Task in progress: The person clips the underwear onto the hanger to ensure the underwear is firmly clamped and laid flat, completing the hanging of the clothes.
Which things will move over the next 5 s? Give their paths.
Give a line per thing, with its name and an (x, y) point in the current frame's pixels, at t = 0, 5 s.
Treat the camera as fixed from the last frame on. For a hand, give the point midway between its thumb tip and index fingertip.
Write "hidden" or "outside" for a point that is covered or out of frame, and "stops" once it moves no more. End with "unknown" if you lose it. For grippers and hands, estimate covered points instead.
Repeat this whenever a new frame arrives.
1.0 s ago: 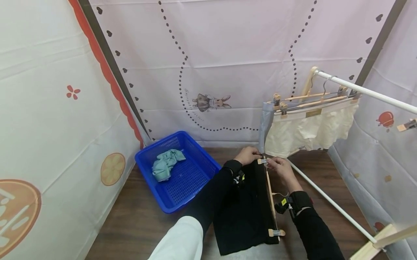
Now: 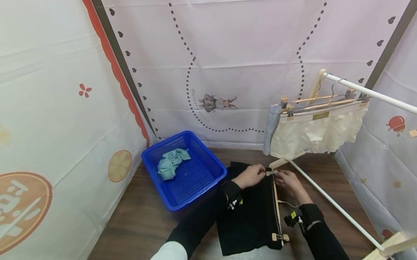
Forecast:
black underwear: (249, 213) (312, 153)
wooden clip hanger: (277, 204) (324, 119)
left hand: (257, 172) (289, 126)
right hand: (270, 170) (412, 232)

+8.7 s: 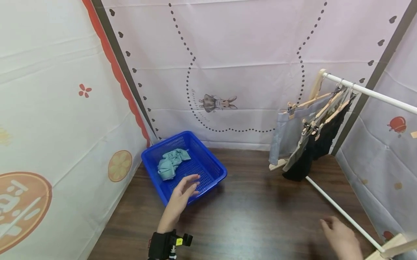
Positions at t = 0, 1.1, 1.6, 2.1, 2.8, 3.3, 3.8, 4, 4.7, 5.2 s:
teal underwear: (172, 163) (172, 163) (177, 157) (178, 159) (180, 164) (182, 160) (185, 153) (189, 153) (210, 163) (252, 190)
left hand: (189, 178) (162, 155) (163, 148) (171, 169) (167, 170) (167, 159) (171, 149) (174, 148) (198, 159) (233, 177)
right hand: (312, 219) (212, 174) (212, 174) (211, 174) (211, 174) (211, 174) (211, 174) (211, 174) (230, 186) (260, 199)

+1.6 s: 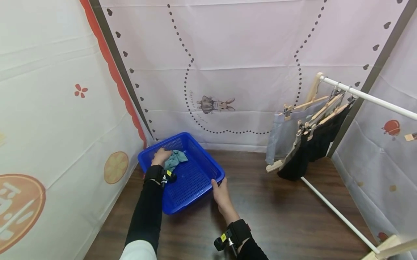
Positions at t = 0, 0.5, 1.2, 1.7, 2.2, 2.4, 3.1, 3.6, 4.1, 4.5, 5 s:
teal underwear: (175, 159) (176, 160) (178, 165) (179, 161) (182, 154) (187, 155) (209, 165) (251, 191) (247, 201) (243, 200) (241, 205)
left hand: (160, 150) (168, 171) (164, 171) (164, 161) (168, 150) (171, 150) (196, 161) (231, 179) (223, 202) (218, 202) (217, 187)
right hand: (210, 176) (209, 176) (209, 176) (209, 175) (208, 176) (208, 176) (228, 187) (258, 200) (265, 209) (258, 204) (246, 206)

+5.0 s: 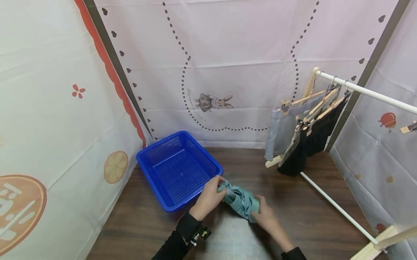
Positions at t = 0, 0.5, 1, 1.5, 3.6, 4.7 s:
teal underwear: (240, 201) (246, 187) (250, 195) (248, 194) (269, 206) (268, 205)
left hand: (216, 184) (201, 173) (197, 165) (195, 162) (235, 189) (234, 190)
right hand: (246, 202) (274, 182) (290, 191) (291, 192) (275, 198) (270, 177)

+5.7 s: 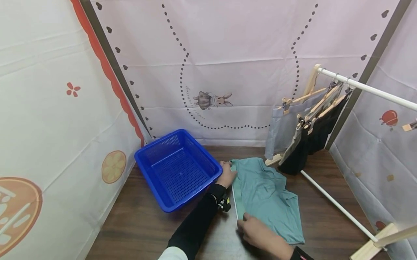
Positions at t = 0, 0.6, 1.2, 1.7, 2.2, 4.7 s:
teal underwear: (266, 199) (265, 199) (247, 201) (247, 208) (243, 203) (236, 192)
left hand: (226, 167) (228, 171) (237, 140) (239, 180) (226, 175) (371, 183)
right hand: (234, 229) (248, 229) (276, 216) (262, 227) (252, 224) (410, 211)

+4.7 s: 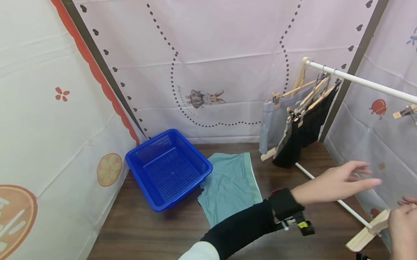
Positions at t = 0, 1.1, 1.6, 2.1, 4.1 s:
wooden clip hanger: (408, 111) (412, 132) (410, 122) (347, 192) (263, 177)
left hand: (360, 172) outside (416, 182) (342, 216) (257, 214)
right hand: (400, 197) (397, 203) (385, 195) unknown

